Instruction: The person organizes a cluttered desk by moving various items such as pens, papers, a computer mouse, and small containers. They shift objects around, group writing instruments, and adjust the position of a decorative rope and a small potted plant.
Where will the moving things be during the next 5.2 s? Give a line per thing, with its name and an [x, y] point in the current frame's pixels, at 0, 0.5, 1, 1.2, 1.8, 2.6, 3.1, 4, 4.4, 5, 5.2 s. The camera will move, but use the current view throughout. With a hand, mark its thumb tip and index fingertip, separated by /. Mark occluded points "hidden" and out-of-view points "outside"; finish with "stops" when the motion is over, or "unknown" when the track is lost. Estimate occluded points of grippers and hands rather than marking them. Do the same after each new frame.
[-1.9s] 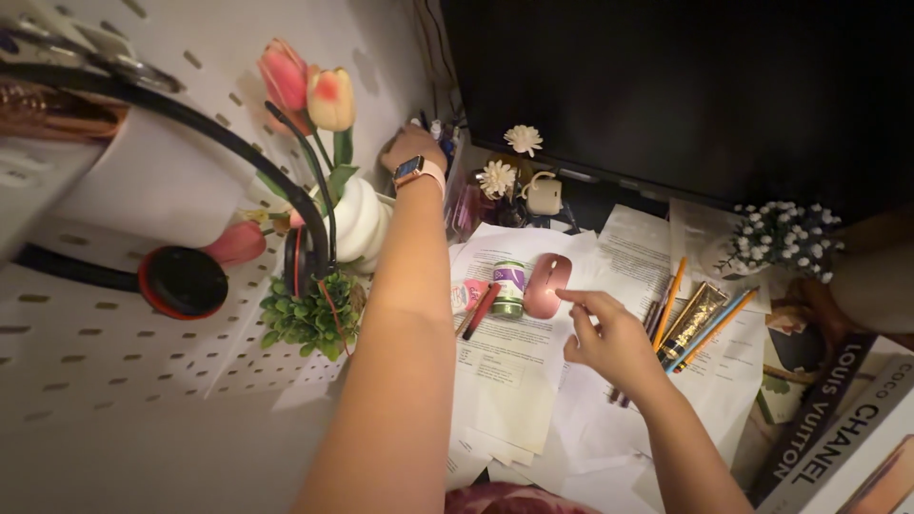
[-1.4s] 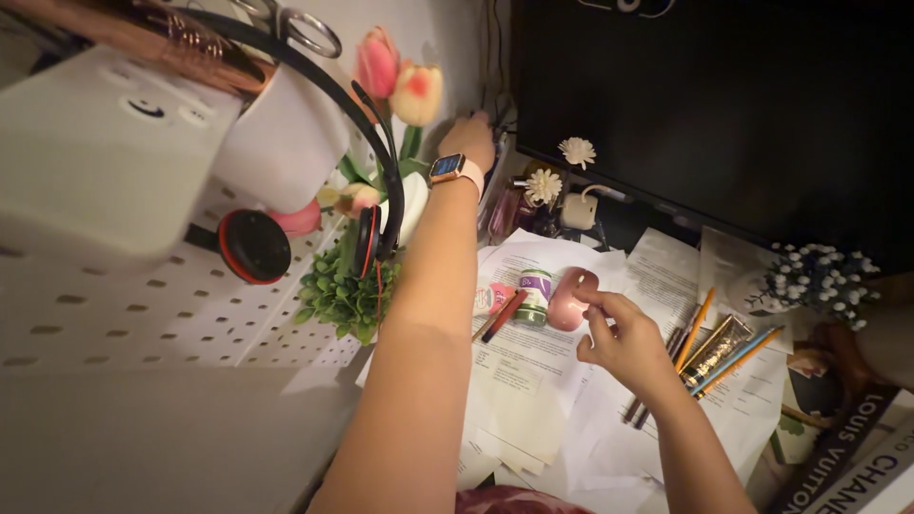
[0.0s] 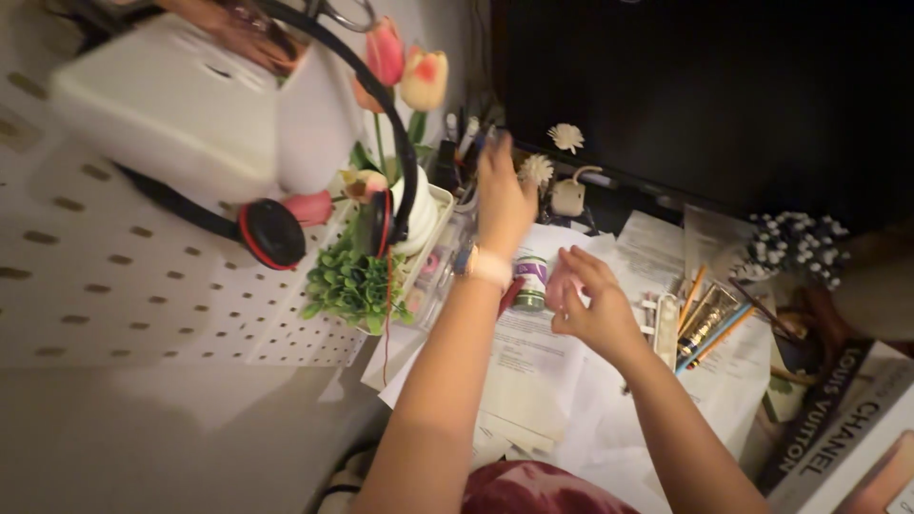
left hand: [530, 176]/[505, 131] [487, 132]/[487, 122] [493, 136]/[476, 123] [483, 136]/[472, 131] [473, 128]/[469, 111] [457, 68]/[460, 68] [614, 248]/[623, 238] [578, 332]/[580, 310] [545, 340]/[550, 324] [555, 356]/[560, 343] [575, 361]/[578, 354]
right hand: [565, 289]/[565, 253] [566, 298]/[563, 260] [575, 300]/[572, 260] [577, 300]/[576, 260] [582, 295]/[578, 258] [596, 292]/[588, 262] [607, 347]/[629, 288] [595, 238]/[593, 207] [554, 206]/[554, 180] [575, 238]/[597, 190] [619, 316]/[646, 272]

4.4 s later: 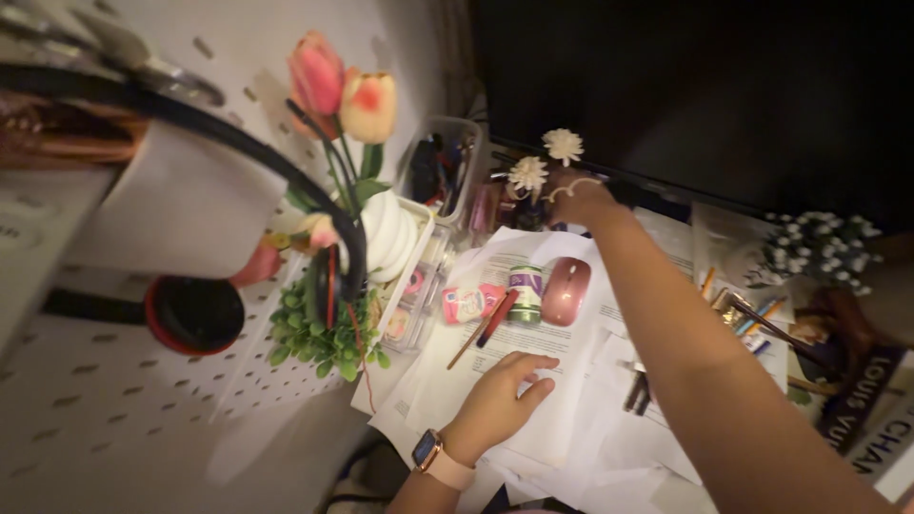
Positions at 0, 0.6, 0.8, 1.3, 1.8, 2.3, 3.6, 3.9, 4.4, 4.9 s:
cream plastic clip holder: hidden hidden hidden [663, 332] [606, 331] [606, 331] [606, 331] [597, 311] [571, 301] [569, 330]
small yellow bottle with black cap: hidden hidden hidden hidden hidden hidden [637, 372] [644, 327] [603, 307] [612, 300]
orange pencil: [707, 281] [707, 281] [707, 281] [707, 281] [707, 281] [707, 281] [707, 281] [707, 281] [707, 281] [654, 313]
black pencil: hidden hidden [652, 279] [675, 354] [675, 354] [675, 354] [675, 354] [675, 354] [675, 354] hidden
left hand: [550, 386]/[554, 365] [562, 400]/[566, 382] [583, 402]/[585, 391] [669, 407]/[669, 366] [569, 308]/[573, 299] [440, 118]/[437, 121] [638, 364]/[640, 348] [647, 372]/[640, 317] [596, 345]/[589, 309] [639, 358]/[634, 319]
right hand: [552, 221]/[551, 191] [576, 254]/[598, 202] [627, 342]/[655, 294] [704, 423]/[730, 380] [658, 402]/[670, 355] [673, 398]/[681, 358] [673, 416]/[669, 376] [669, 425]/[663, 381] [667, 419]/[665, 375] [654, 408]/[667, 355]

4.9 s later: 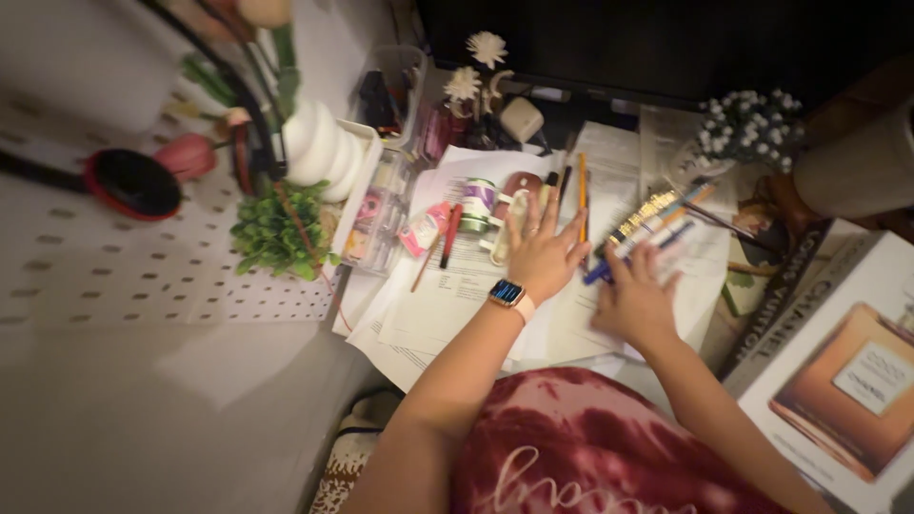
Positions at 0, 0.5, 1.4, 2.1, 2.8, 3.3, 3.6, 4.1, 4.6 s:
cream plastic clip holder: [508, 226] [509, 215] [521, 239] stops
gold tube: [640, 218] [640, 218] [602, 208] [535, 169] hidden hidden hidden hidden hidden
white marker with blue cap: [614, 257] [620, 248] [620, 248] [620, 248] [620, 248] [620, 248] [574, 274] [538, 189] [538, 189]
orange pencil: [671, 208] [671, 208] [671, 208] [667, 234] [527, 164] [532, 169] stops
light blue pen: [665, 203] [665, 203] [665, 203] [607, 192] [539, 180] [562, 210] stops
dark blue pencil: [660, 243] [660, 243] [660, 243] [598, 214] [533, 182] [554, 220] stops
brown makeup pencil: [718, 221] [718, 221] [718, 221] [718, 221] [718, 221] [718, 221] [718, 221] [718, 221] [697, 203]
printed paper sheets: [600, 271] [600, 271] [600, 271] [600, 271] [600, 271] [600, 271] [600, 271] [632, 273] [633, 234]
left hand: [581, 248]/[575, 213] [544, 240]/[539, 202] [593, 259]/[591, 239] [627, 266]/[641, 234] [492, 201]/[489, 180] [560, 247]/[560, 226] [567, 262]/[579, 223] [628, 352]/[668, 273] [613, 243]/[622, 221]
right hand: [602, 295]/[610, 246] [621, 296]/[639, 250] [638, 300]/[628, 275] [648, 277]/[658, 248] [679, 275]/[676, 262] [676, 273]/[668, 260] [685, 284]/[685, 267] [659, 295]/[700, 264] [698, 265]/[720, 217]

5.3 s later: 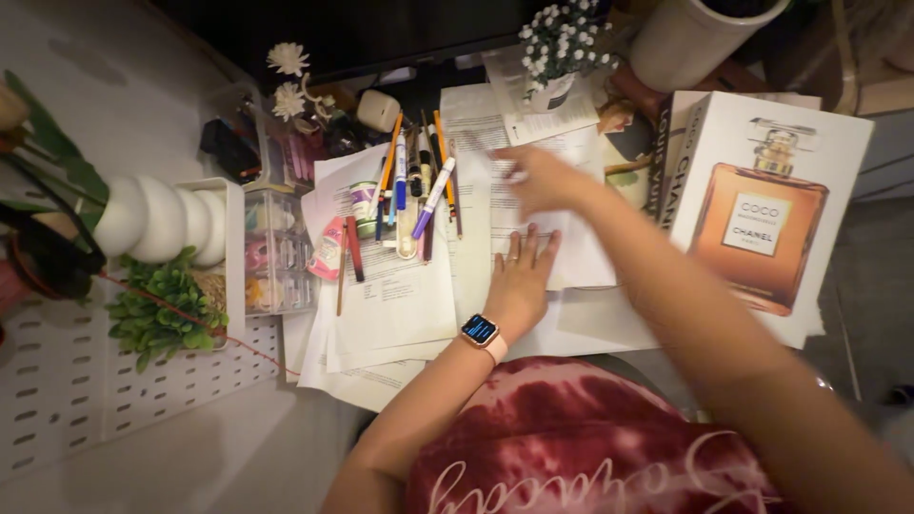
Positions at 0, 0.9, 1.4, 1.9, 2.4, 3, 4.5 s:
tan macrame rope with tassel: hidden [566, 172] [625, 125] [467, 216] [379, 267] [346, 224] [346, 224]
white marker with purple cap: [433, 198] [433, 198] [433, 198] [433, 198] [433, 198] [414, 168] [517, 244]
small yellow bottle with black cap: [426, 171] [426, 171] [426, 171] [426, 171] [426, 171] [423, 157] [391, 181]
orange pencil: [444, 157] [444, 157] [444, 157] [444, 157] [444, 157] [444, 134] [475, 167]
orange pencil: [390, 154] [390, 154] [390, 154] [390, 154] [390, 154] [390, 154] [384, 119]
brown makeup pencil: [457, 200] [457, 200] [457, 200] [457, 200] [457, 200] [455, 163] [505, 207]
printed paper sheets: [550, 221] [488, 165] [517, 166] [521, 211] stops
left hand: [533, 282]/[551, 233] [459, 167]/[447, 146] [511, 227]/[507, 184] [486, 176]/[473, 143] [343, 221]/[301, 205] [467, 206]/[451, 177] [446, 166]/[392, 139]
right hand: [516, 212]/[494, 156] [545, 242]/[557, 207] [598, 192]/[625, 118] unknown

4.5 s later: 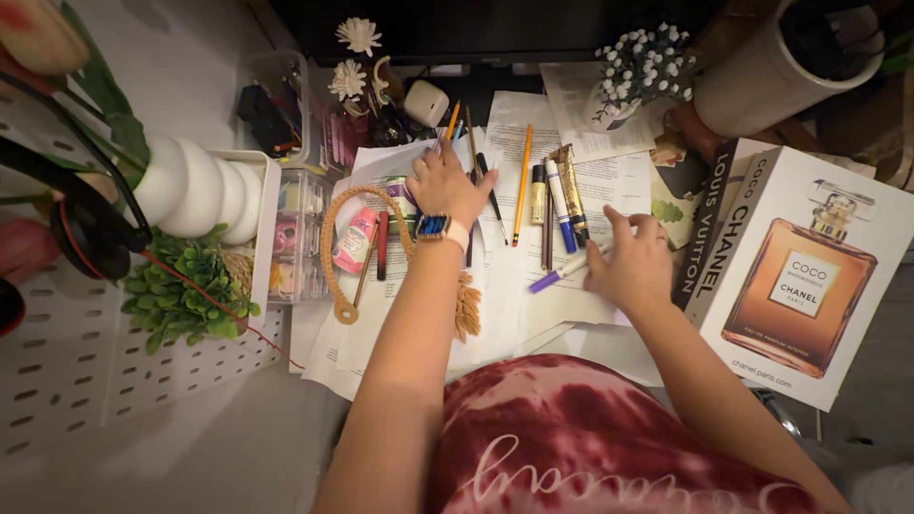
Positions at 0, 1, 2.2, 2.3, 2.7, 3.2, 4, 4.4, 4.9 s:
cream plastic clip holder: [436, 238] [436, 238] [436, 238] [436, 238] [436, 238] [436, 238] [436, 238] [436, 238] [547, 247]
gold tube: [568, 190] [565, 164] [603, 156] [608, 166] stops
white marker with purple cap: [564, 271] hidden hidden hidden [575, 215] stops
white marker with blue cap: [560, 206] [607, 179] hidden hidden [585, 213] stops
orange pencil: [523, 183] [554, 166] [570, 197] [548, 200] stops
orange pencil: [453, 121] [543, 154] [550, 181] [543, 198] [543, 198] [543, 198] [543, 198] hidden hidden
dark blue pencil: [419, 192] [419, 192] [419, 192] [419, 192] [466, 159] [490, 169] [539, 189] stops
black pencil: [490, 188] [559, 284] stops
pink pen: hidden [460, 215] [460, 215] [460, 215] [460, 215] [460, 215] [500, 186] hidden hidden
left hand: [494, 177]/[442, 139] [562, 200]/[528, 170] [552, 209]/[547, 182] [527, 201]/[517, 174] [469, 180]/[458, 175] [466, 203]/[459, 190] [503, 225]/[489, 209] [595, 211]/[584, 181] [515, 247]/[524, 219]
right hand: [587, 252]/[607, 209] [551, 226]/[581, 180] [583, 247]/[604, 184] [581, 251]/[600, 188] [579, 243]/[591, 193] [592, 235]/[598, 192] [586, 236]/[591, 193] [589, 239]/[601, 195] [585, 242]/[586, 196]

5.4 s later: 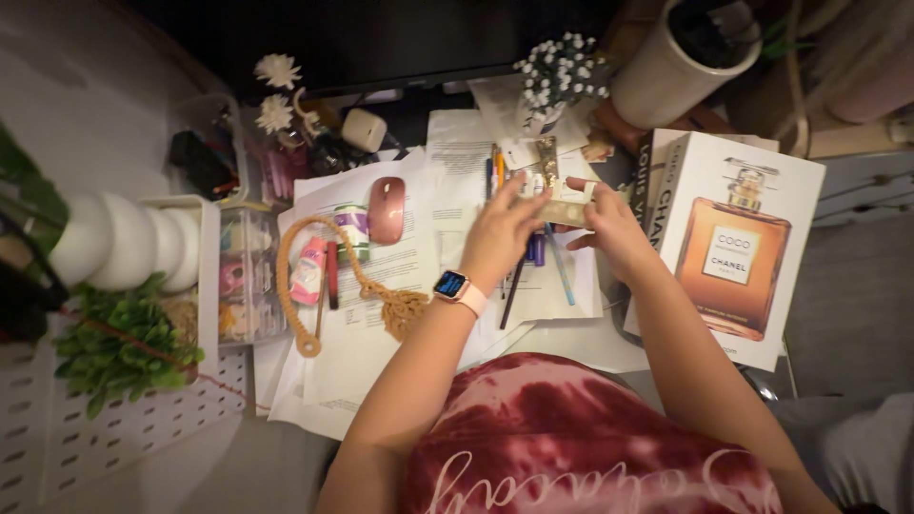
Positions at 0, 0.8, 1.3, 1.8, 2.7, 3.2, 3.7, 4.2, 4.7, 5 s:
cream plastic clip holder: [563, 210] [589, 182] stops
white marker with purple cap: [522, 212] [536, 198] [594, 176] [594, 176] [594, 176] [594, 176] [594, 176] [594, 176] [594, 176] hidden
white marker with blue cap: [519, 214] [519, 214] [519, 214] [519, 214] [519, 214] [519, 214] [514, 198] [569, 168] stops
small yellow bottle with black cap: [506, 231] [506, 231] [506, 231] [506, 231] [506, 231] [506, 231] [506, 231] [506, 231] [552, 194] [578, 163]
orange pencil: [501, 168] [475, 183] stops
light blue pen: [563, 271] [563, 271] [588, 277] [618, 190] stops
dark blue pencil: [488, 180] [488, 180] [488, 180] [488, 180] [488, 180] [488, 180] [488, 180] [488, 180] [488, 180] [449, 181]
black pencil: [511, 293] [511, 293] [511, 293] [511, 293] [517, 277] [581, 236] [584, 173] [584, 173] [584, 173] hidden
left hand: [530, 222]/[549, 191] [500, 248]/[473, 200] [498, 248]/[471, 200] [497, 247]/[470, 199] [497, 247]/[470, 199] [497, 246]/[470, 198] [496, 248]/[469, 198] [497, 249]/[468, 200] [497, 249]/[471, 201] [499, 251]/[476, 202]
right hand: [582, 207]/[571, 181] [540, 257]/[523, 225] [561, 245]/[579, 199] [588, 236]/[597, 180] [543, 268]/[522, 248] [586, 264]/[566, 237] [498, 248]/[493, 225] [552, 221]/[548, 188] [548, 213]/[548, 200] [526, 220]/[525, 197]

